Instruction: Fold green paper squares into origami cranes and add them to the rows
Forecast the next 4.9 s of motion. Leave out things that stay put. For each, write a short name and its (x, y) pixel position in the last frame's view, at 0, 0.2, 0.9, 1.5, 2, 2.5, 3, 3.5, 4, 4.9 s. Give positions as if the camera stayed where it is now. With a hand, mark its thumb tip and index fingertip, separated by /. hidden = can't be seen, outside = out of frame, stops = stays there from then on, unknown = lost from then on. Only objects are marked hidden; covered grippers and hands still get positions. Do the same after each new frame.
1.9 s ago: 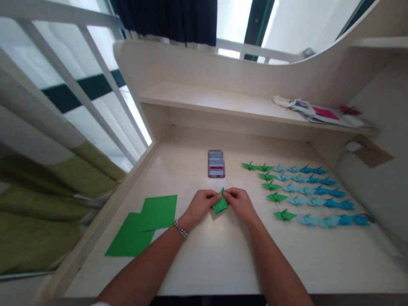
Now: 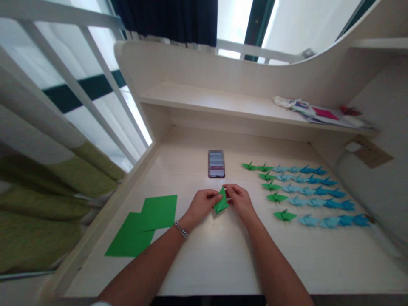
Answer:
green folded origami paper: (221, 202) (218, 198) (221, 192) (220, 197) (222, 200) (220, 193) (224, 195) (223, 196) (220, 190) (220, 190)
left hand: (224, 197)/(224, 200) (221, 193)/(222, 195) (224, 197)/(222, 187) (222, 195)/(222, 192) (220, 196)/(221, 194) (224, 198)/(220, 190) (224, 201)/(222, 198) (222, 195)/(222, 198) (220, 192)/(217, 188) (219, 192)/(218, 186)

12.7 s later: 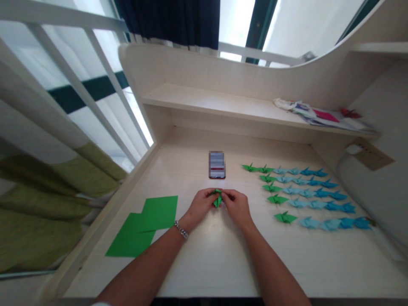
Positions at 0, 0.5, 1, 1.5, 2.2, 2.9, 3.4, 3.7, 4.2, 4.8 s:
green folded origami paper: (217, 199) (218, 200) (218, 200) (219, 202) (220, 206) (219, 199) (219, 198) (219, 199) (221, 197) (225, 196)
left hand: (221, 195)/(224, 193) (221, 197)/(224, 194) (221, 195)/(223, 199) (222, 198)/(221, 206) (224, 204)/(222, 213) (222, 195)/(225, 192) (221, 197)/(224, 189) (221, 199)/(224, 189) (224, 199)/(224, 189) (222, 195)/(222, 194)

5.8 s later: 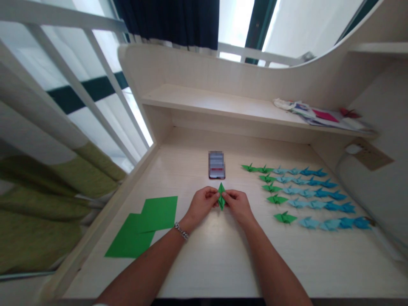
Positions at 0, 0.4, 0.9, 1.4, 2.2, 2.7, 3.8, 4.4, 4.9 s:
green folded origami paper: (221, 197) (221, 197) (221, 202) (223, 207) (223, 207) (219, 198) (223, 194) (226, 190) (226, 190)
left hand: (222, 195)/(220, 194) (223, 197)/(221, 197) (224, 201)/(222, 202) (224, 204)/(224, 205) (224, 207)/(223, 208) (221, 196)/(220, 196) (224, 199)/(221, 190) (225, 202)/(224, 194) (226, 200)/(223, 206)
right hand: (222, 194)/(218, 196) (223, 193)/(221, 196) (223, 195)/(221, 196) (221, 197)/(220, 198) (226, 190)/(223, 196) (221, 195)/(220, 195) (224, 193)/(222, 191) (228, 189)/(227, 188) (228, 189)/(227, 188)

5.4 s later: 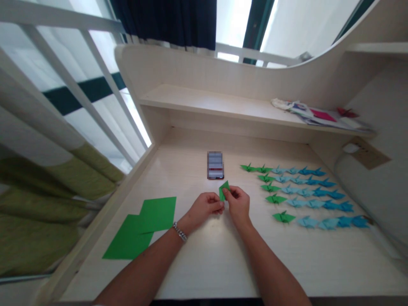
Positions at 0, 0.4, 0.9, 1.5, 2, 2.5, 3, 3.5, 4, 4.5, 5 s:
green folded origami paper: (224, 191) (223, 193) (220, 197) (218, 200) (221, 192) (225, 194) (224, 199) (219, 202) (218, 193) (217, 191) (217, 196)
left hand: (226, 204)/(221, 207) (222, 198)/(219, 193) (219, 196)/(217, 193) (217, 196)/(217, 194) (223, 199)/(221, 197) (223, 202)/(221, 208) (223, 200)/(222, 208) (220, 195)/(219, 201) (217, 191)/(216, 195) stops
right hand: (225, 190)/(224, 189) (224, 191)/(224, 190) (221, 195)/(220, 193) (222, 197)/(221, 195) (223, 193)/(228, 194) (221, 196)/(223, 200) (221, 194)/(221, 197) (221, 193)/(220, 197) (216, 196)/(217, 202) (214, 200)/(217, 206) (219, 195)/(218, 195)

